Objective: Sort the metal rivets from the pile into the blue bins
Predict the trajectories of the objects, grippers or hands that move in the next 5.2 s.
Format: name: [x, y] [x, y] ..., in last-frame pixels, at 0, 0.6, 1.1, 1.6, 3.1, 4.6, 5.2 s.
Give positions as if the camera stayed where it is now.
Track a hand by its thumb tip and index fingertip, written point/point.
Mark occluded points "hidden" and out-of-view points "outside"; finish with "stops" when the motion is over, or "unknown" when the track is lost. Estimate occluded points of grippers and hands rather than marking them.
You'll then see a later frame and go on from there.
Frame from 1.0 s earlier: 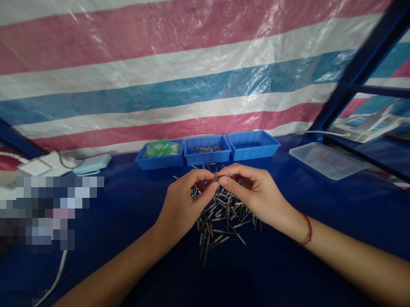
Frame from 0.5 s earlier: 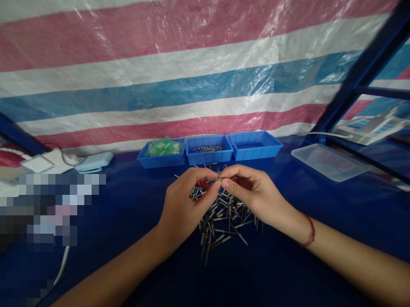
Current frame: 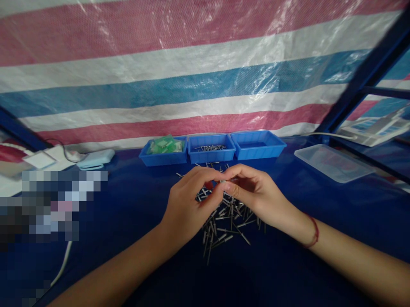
silver metal rivet: [222, 181] [226, 135] hidden hidden hidden hidden hidden
silver metal rivet: hidden hidden hidden hidden [213, 181] [212, 180] [212, 137]
left hand: [219, 184]/[223, 181] [213, 203]/[231, 195] unknown
right hand: [222, 186]/[222, 182] [229, 139]/[229, 140] [226, 155]/[223, 151] [228, 172]/[225, 175] [213, 185]/[212, 188] [217, 186]/[214, 178] [214, 138]/[215, 141]

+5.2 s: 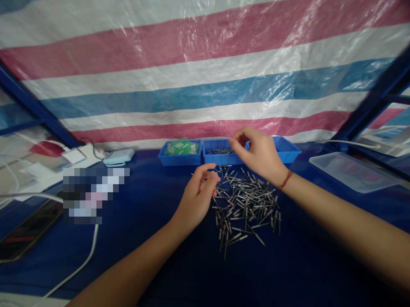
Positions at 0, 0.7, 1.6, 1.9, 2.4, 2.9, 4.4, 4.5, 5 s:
silver metal rivet: hidden [212, 173] [223, 180] [226, 184] [228, 179] [229, 179] hidden hidden hidden
left hand: [217, 174]/[217, 167] [212, 177]/[215, 172] [224, 182]/[226, 189] [223, 183]/[226, 188] [227, 183]/[227, 180] [224, 184]/[225, 181] [217, 183]/[220, 182] [227, 194]/[231, 195] [231, 201]/[233, 202]
right hand: [232, 142]/[232, 144] [233, 178]/[229, 182] [227, 186]/[221, 188] [229, 187]/[225, 184] [232, 182]/[229, 182] [234, 181]/[229, 179] [251, 172]/[247, 175] [253, 175]/[251, 180] [255, 182]/[251, 189]

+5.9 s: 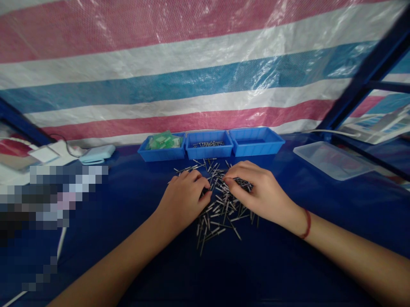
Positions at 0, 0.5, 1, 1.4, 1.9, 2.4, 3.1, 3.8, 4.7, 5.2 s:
silver metal rivet: hidden hidden hidden hidden [219, 187] [223, 197] [219, 190] [216, 173] hidden hidden
pile of silver metal rivets: [221, 200] [221, 200] [221, 200] [221, 200] [221, 200] [221, 200] [221, 200] [221, 200] [218, 195] [212, 196]
left hand: [210, 191]/[208, 190] [209, 191]/[210, 190] [213, 196]/[217, 188] [214, 196]/[210, 194] [213, 190]/[211, 192] [220, 198]/[219, 199] [216, 194]/[216, 195] [205, 182]/[205, 172] [195, 186]/[195, 169] [207, 252]/[214, 180]
right hand: [230, 180]/[226, 187] [230, 180]/[226, 186] [227, 184]/[224, 190] [227, 184]/[224, 190] [219, 187]/[216, 191] [219, 190]/[220, 195] [221, 189]/[218, 190] [221, 172]/[219, 173] [244, 214]/[234, 171] [221, 217]/[214, 170]

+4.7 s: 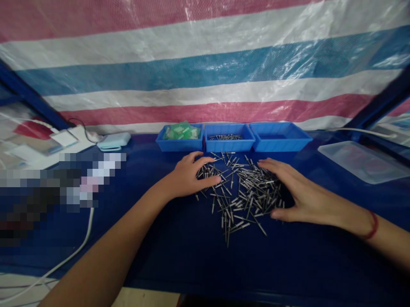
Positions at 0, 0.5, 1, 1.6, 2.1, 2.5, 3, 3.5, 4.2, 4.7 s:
pile of silver metal rivets: [240, 189] [236, 189] [237, 179] [243, 181] [243, 185] [239, 181] stops
silver metal rivet: hidden hidden hidden hidden hidden hidden [258, 165] [249, 179] [249, 181] [246, 177]
left hand: [217, 179]/[214, 162] [233, 243]/[238, 173] [231, 199]/[233, 168] [233, 184]/[231, 189] [233, 179]/[234, 180] [234, 178]/[235, 177] [233, 170]/[234, 171] [244, 185]/[245, 178] [244, 184]/[247, 182] [237, 180]/[239, 161]
right hand: [267, 210]/[258, 166] [244, 211]/[237, 163] [250, 186]/[243, 164] [254, 181]/[242, 179] [251, 179]/[243, 176] [258, 163]/[252, 164] [261, 166]/[256, 167] [256, 181]/[254, 178] [253, 185]/[249, 180] [252, 181]/[252, 179]

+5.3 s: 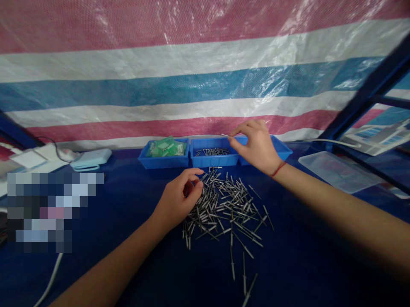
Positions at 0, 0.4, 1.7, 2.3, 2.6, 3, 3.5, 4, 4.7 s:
silver metal rivet: hidden hidden hidden hidden hidden hidden [228, 187] [217, 212] [219, 216]
left hand: [201, 185]/[203, 175] [198, 181]/[198, 175] [187, 173]/[199, 172] [204, 211]/[216, 205] [205, 209]/[218, 198] [182, 177]/[186, 166] [198, 198]/[204, 191] [211, 213]/[213, 211] [211, 212]/[218, 212]
right hand: [231, 138]/[231, 140] [255, 169]/[255, 173] [254, 251]/[232, 197] [246, 214]/[230, 201] [250, 263]/[226, 216] [230, 243]/[223, 244] [230, 198]/[226, 194] [223, 221]/[222, 216] [222, 221]/[219, 229]

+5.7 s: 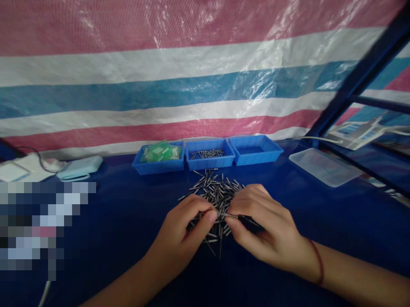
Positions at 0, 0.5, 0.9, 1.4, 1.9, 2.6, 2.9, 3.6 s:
silver metal rivet: hidden hidden hidden [225, 189] [230, 177] [220, 194] [221, 196] [223, 192]
left hand: [211, 213]/[216, 214] [201, 172]/[206, 171] [203, 184]/[208, 184] [210, 192]/[217, 192] [215, 195]/[217, 185] [216, 192]/[217, 192] [218, 193]/[219, 194] [214, 192]/[217, 192]
right hand: [230, 217]/[232, 219] [244, 153]/[244, 151] [229, 190]/[227, 191] [229, 191]/[226, 192] [235, 177]/[230, 174] [222, 201]/[218, 200] [221, 202]/[217, 205] [226, 197]/[224, 198]

